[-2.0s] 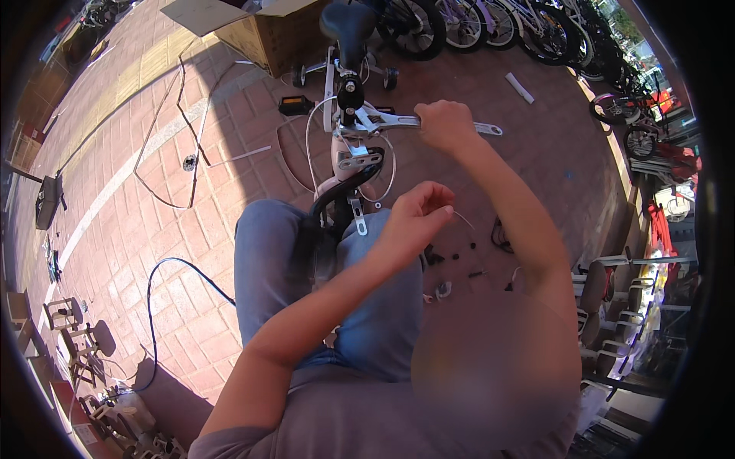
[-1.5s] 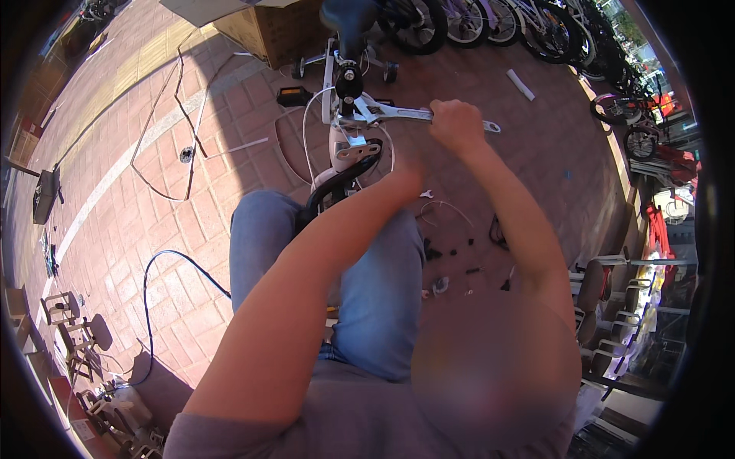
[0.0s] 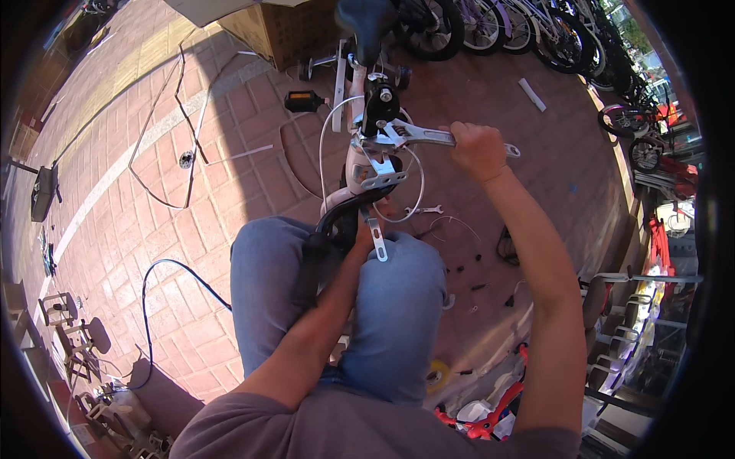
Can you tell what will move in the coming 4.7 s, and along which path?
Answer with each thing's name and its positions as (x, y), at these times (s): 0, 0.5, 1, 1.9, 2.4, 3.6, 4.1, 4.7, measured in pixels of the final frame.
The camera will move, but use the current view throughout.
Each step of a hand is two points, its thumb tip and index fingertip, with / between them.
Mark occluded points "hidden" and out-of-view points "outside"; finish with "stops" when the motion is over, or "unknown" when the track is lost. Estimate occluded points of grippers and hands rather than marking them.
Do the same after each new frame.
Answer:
large silver adjustable wrench: (446, 138) (402, 108) (386, 92) (458, 108) (467, 159) (414, 102) (419, 71) (471, 160)
left hand: (393, 206)/(387, 201) (393, 217)/(387, 210) (392, 216)/(385, 208) (390, 216)/(382, 205) (396, 220)/(387, 209) (401, 233)/(386, 209) stops
right hand: (445, 132)/(459, 140) (391, 95)/(407, 97) (385, 96)/(377, 89) (472, 107)/(476, 107) (481, 166)/(485, 166) (408, 97)/(414, 96) (416, 61)/(420, 59) (494, 170)/(497, 169)

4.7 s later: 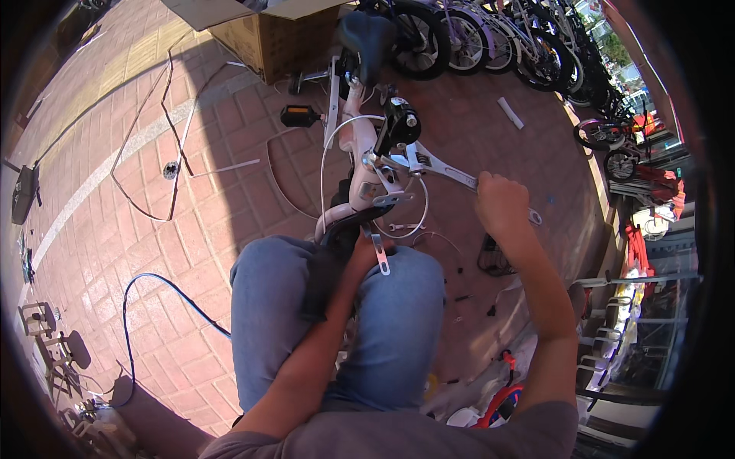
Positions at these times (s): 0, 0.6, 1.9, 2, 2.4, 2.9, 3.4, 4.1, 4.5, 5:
large silver adjustable wrench: (465, 179) (454, 173) (453, 62) (475, 153) (418, 239) (394, 241) stops
left hand: (392, 245)/(378, 225) (366, 182)/(368, 188) (352, 149)/(340, 130) (376, 153)/(381, 137) (377, 166)/(381, 151) (367, 125)/(369, 137) (384, 151)/(374, 136) (399, 161)/(386, 143) (386, 154)/(385, 145) (395, 162)/(388, 148)
right hand: (484, 188)/(486, 187) (470, 186)/(473, 177) (470, 77)/(484, 76) (455, 169)/(469, 172) (405, 243)/(407, 249) (447, 175)/(442, 167) (409, 149)/(398, 152) (406, 167)/(388, 182) (402, 174)/(384, 186) (402, 174)/(383, 185)

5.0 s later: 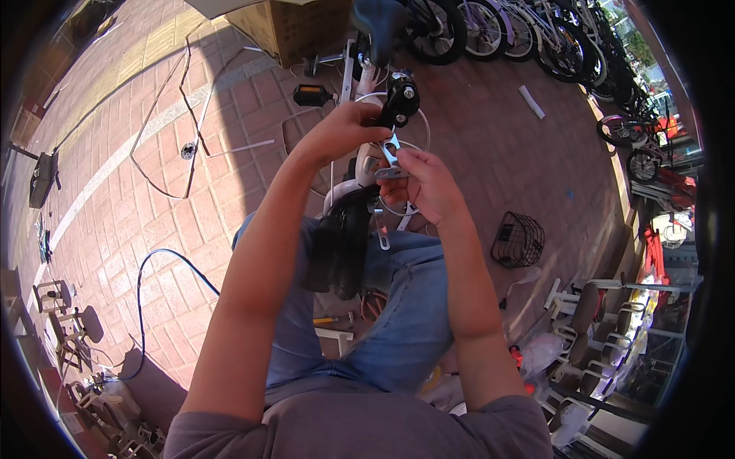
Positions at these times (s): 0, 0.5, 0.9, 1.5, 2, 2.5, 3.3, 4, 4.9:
slotted silver basket bracket: (392, 156) (391, 156) (394, 155) (394, 155) (396, 155) (396, 153) (407, 152) stops
left hand: (395, 139)/(390, 125) (388, 125)/(391, 118) (357, 81)/(379, 95) (337, 75)/(349, 86) (357, 86)/(380, 115) (365, 92)/(382, 119) (375, 114)/(388, 126) (390, 152)/(392, 133) (392, 151)/(398, 132)
right hand: (402, 151)/(384, 161) (401, 151)/(383, 153) (407, 132)/(403, 134) (418, 119)/(415, 125) (401, 148)/(384, 153) (399, 149)/(381, 150) (412, 148)/(394, 150) (428, 131)/(395, 151) (427, 132)/(400, 153)

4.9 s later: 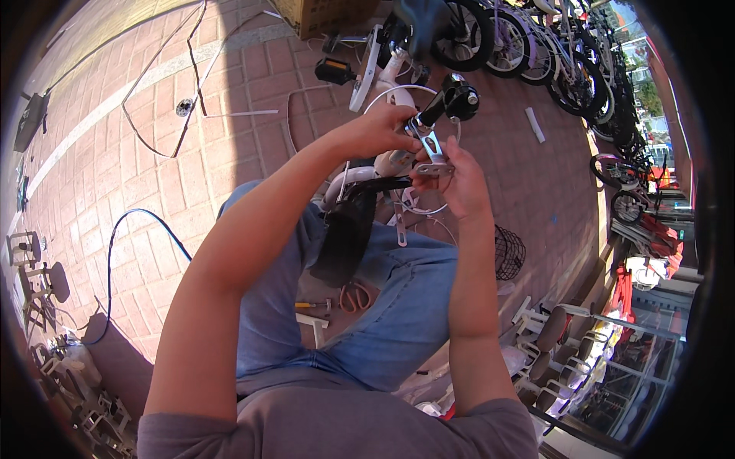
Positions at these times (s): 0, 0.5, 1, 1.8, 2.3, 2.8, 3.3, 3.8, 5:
slotted silver basket bracket: (432, 153) (422, 153) (429, 153) (412, 152) (418, 161) (420, 161) (416, 157) (416, 146) (449, 131)
left hand: (414, 147)/(420, 129) (407, 139)/(415, 111) (413, 147)/(422, 124) (415, 130)/(422, 122) (428, 138)/(414, 119) (426, 137)/(416, 122) (425, 136)/(419, 120) (420, 91)/(424, 102) (442, 125)/(457, 97)
right hand: (454, 137)/(421, 151) (437, 142)/(416, 150) (438, 146)/(419, 137) (430, 150)/(406, 157) (436, 145)/(413, 156) (440, 142)/(414, 155) (438, 149)/(413, 154) (422, 155)/(408, 144) (420, 133)/(428, 122)

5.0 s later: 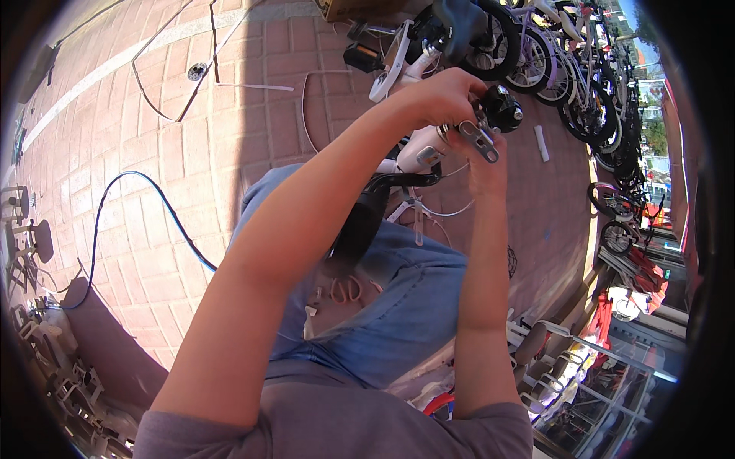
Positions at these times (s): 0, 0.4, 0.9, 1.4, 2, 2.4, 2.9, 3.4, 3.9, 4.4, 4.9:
left hand: (473, 131)/(489, 106) (476, 126)/(487, 105) (473, 126)/(484, 102) (459, 126)/(468, 108) (468, 125)/(477, 103) (473, 125)/(480, 99) (473, 124)/(478, 103) (464, 128)/(476, 105) (457, 116)/(471, 89) (439, 131)/(450, 113) (436, 133)/(449, 118)
right hand: (448, 135)/(456, 125) (450, 136)/(458, 123) (455, 142)/(461, 127) (478, 134)/(478, 118) (439, 145)/(454, 123) (427, 136)/(448, 118) (421, 121)/(444, 105) (421, 132)/(425, 114) (449, 121)/(451, 106) (473, 112)/(475, 93) (465, 114)/(469, 89)

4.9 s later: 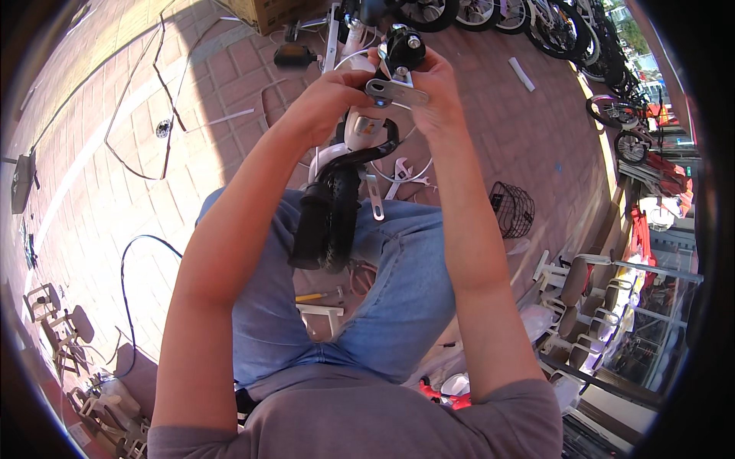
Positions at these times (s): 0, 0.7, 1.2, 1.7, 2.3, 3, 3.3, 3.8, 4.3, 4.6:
orange-handled scissors: (362, 275) (362, 275) (362, 275) (362, 275) (377, 283) (483, 238) (459, 172) (439, 146) (441, 140) (436, 140)
slotted silver basket bracket: (396, 91) (341, 74) (321, 67) (315, 69) (350, 88) (364, 77) stops
pale pink child's bicycle: (364, 124) (358, 113) (345, 110) (342, 109) (378, 105) (356, 117) stops
left hand: (373, 101)/(385, 80) (354, 48)/(357, 54) (338, 44)/(342, 47) (332, 42)/(337, 47) (363, 66)/(362, 63) (373, 60)/(390, 51) (373, 60)/(387, 54) (378, 63)/(392, 55) stops
right hand: (388, 70)/(386, 44) (520, 212)/(515, 205) (372, 278)/(369, 280) (381, 239)/(378, 239) (354, 283)/(361, 279) (466, 267)/(475, 238) (453, 186)/(468, 154) (434, 161)/(449, 137) (439, 152)/(452, 134) (432, 155)/(452, 141)

